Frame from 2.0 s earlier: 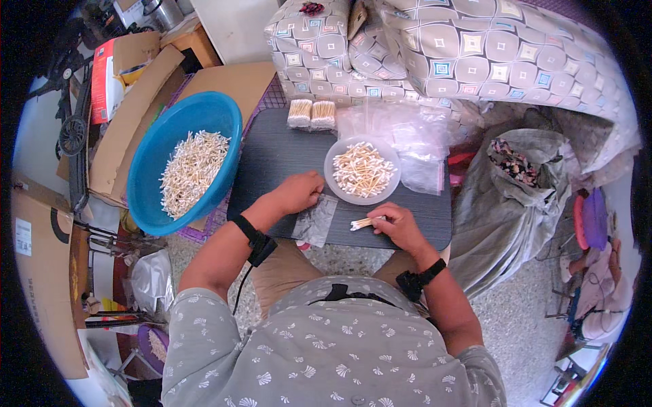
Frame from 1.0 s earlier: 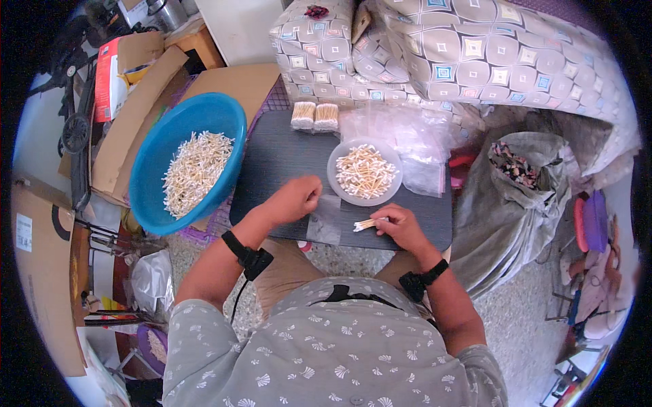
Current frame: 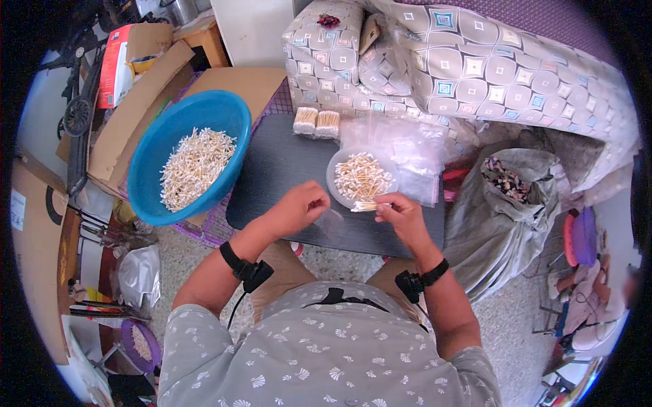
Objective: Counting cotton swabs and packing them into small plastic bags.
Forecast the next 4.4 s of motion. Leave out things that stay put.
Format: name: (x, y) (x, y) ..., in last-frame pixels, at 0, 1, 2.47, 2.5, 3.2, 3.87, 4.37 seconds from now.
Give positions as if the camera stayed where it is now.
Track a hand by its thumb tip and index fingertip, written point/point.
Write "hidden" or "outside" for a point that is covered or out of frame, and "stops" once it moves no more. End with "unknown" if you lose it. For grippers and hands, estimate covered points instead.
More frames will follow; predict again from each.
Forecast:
small clear zip bag: (329, 223) (345, 225) (345, 239) stops
small bundle of cotton swabs: (368, 206) (345, 239) (347, 252) stops
left hand: (322, 209)/(324, 205) (347, 216)/(347, 216) (350, 225)/(350, 234) (350, 224)/(350, 233) stops
right hand: (380, 207)/(377, 201) (359, 236)/(354, 233) (358, 247)/(353, 244) stops

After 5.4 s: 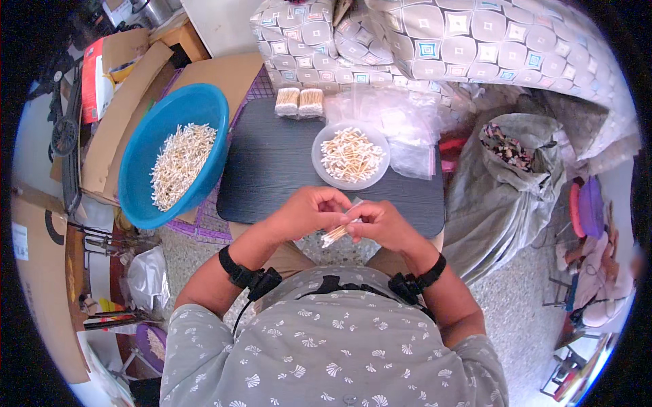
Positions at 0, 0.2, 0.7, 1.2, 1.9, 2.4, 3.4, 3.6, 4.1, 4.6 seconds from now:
small bundle of cotton swabs: (337, 233) (338, 233) (337, 232) (340, 229) (341, 232) (344, 240) (351, 241) (350, 238) (350, 203) (342, 202)
left hand: (345, 220)/(349, 213) (344, 217)/(345, 213) (343, 216)/(342, 215) (343, 217)/(339, 214) (343, 217)/(337, 219) (334, 208)/(331, 207) (319, 247)/(318, 242) (314, 238)/(322, 235) (321, 236)/(333, 234) (324, 229)/(331, 227)
right hand: (349, 228)/(345, 225) (348, 229)/(343, 224) (350, 226)/(345, 223) (351, 219)/(347, 220) (349, 222)/(349, 223) (349, 228)/(348, 230) (357, 230)/(355, 234) (356, 226)/(354, 229) (363, 193)/(359, 195) (355, 211)/(354, 202)

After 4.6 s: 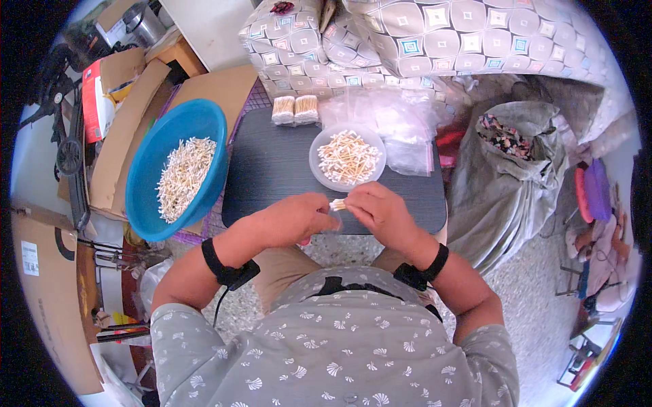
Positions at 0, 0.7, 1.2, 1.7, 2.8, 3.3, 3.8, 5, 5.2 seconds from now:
small clear zip bag: (333, 221) (322, 224) (310, 217) (313, 216) (294, 202) (268, 179) (275, 166) stops
small bundle of cotton swabs: (341, 205) (326, 210) (324, 215) (320, 220) hidden (266, 185) (276, 176) stops
left hand: (325, 232)/(332, 230) (322, 233)/(339, 227) (319, 218)/(321, 213) (319, 217)/(318, 213) (300, 203)/(304, 201) (280, 164)/(280, 166) (292, 157)/(292, 155) (332, 148)/(332, 144) (335, 156)/(335, 151)
right hand: (353, 212)/(351, 203) (352, 221)/(341, 213) (348, 217)/(346, 211) (341, 217)/(341, 212) (327, 219)/(321, 192) (383, 202)/(378, 196) (391, 197)/(387, 192) stops

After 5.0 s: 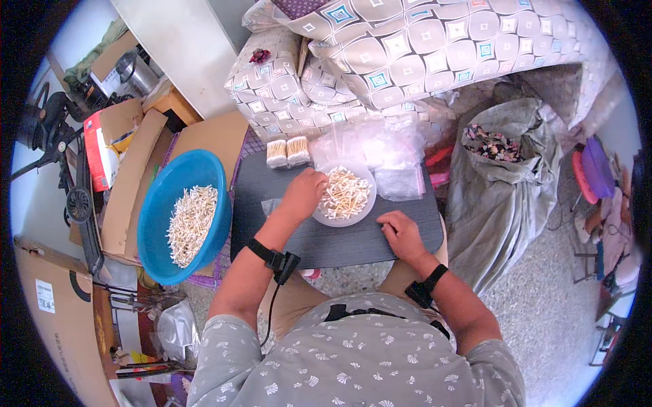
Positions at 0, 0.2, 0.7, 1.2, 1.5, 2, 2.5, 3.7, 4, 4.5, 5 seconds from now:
single cotton swab: hidden hidden (326, 189) (317, 196) (343, 211) (351, 219) (349, 221) (348, 226) (348, 230) (347, 232) (343, 233)
left hand: (325, 185)/(325, 181) (329, 192)/(328, 188) (322, 192)/(321, 189) (314, 198)/(311, 195) (330, 212)/(328, 208) (342, 221)/(342, 217) (340, 225)/(340, 219) (339, 225)/(346, 220) (343, 230)/(349, 226) stops
right hand: (386, 226)/(382, 221) (387, 226)/(383, 221) (386, 225)/(383, 221) (388, 214)/(383, 208) (365, 216)/(357, 212) (358, 229)/(361, 227) (359, 229)/(359, 229) (351, 239)/(353, 236) (351, 241)/(356, 239) stops

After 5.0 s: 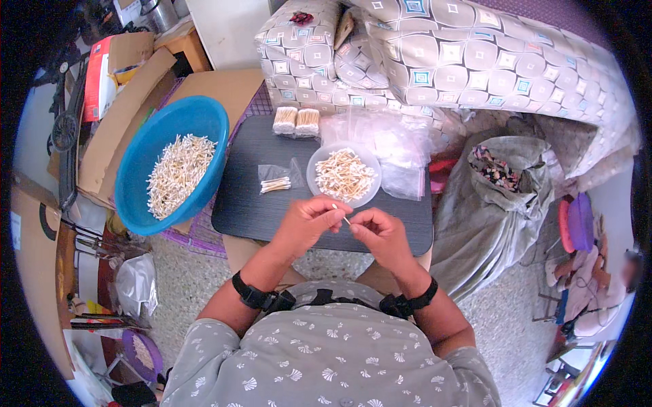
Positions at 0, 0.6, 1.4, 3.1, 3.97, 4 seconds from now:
single cotton swab: (342, 216) (301, 197) (301, 193) (304, 208) (315, 212) (313, 209)
single cotton swab: hidden hidden (338, 181) (334, 208) (346, 213) (347, 213)
left hand: (339, 213)/(347, 214) (305, 199)/(315, 199) (324, 191)/(328, 182) (329, 208)/(331, 203) (337, 214)/(340, 213) (335, 210)/(338, 209)
right hand: (352, 228)/(355, 224) (355, 191)/(357, 186) (347, 181)/(349, 175) (346, 217)/(349, 213) stops

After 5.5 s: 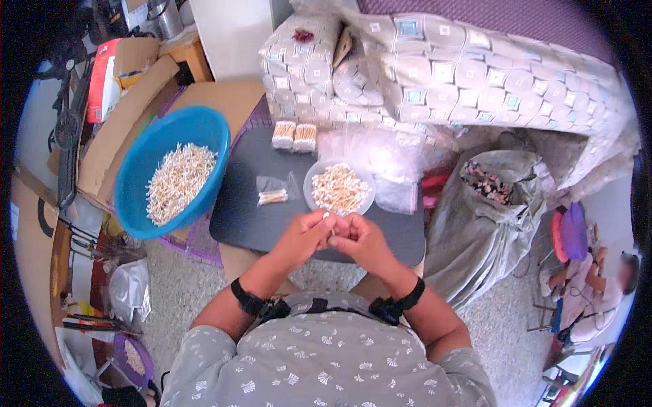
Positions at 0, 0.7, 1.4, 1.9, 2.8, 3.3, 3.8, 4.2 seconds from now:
left hand: (331, 219)/(340, 229) (331, 120)/(335, 137) (409, 121)/(407, 135) (422, 172)/(421, 179) (407, 171)/(414, 170) (481, 393)/(521, 356) (485, 378)/(464, 368) (471, 338)/(458, 316)
right hand: (333, 241)/(339, 233) (210, 369)/(174, 340) (254, 378)/(228, 372) (264, 368)/(233, 364) (281, 317)/(266, 319) outside outside outside

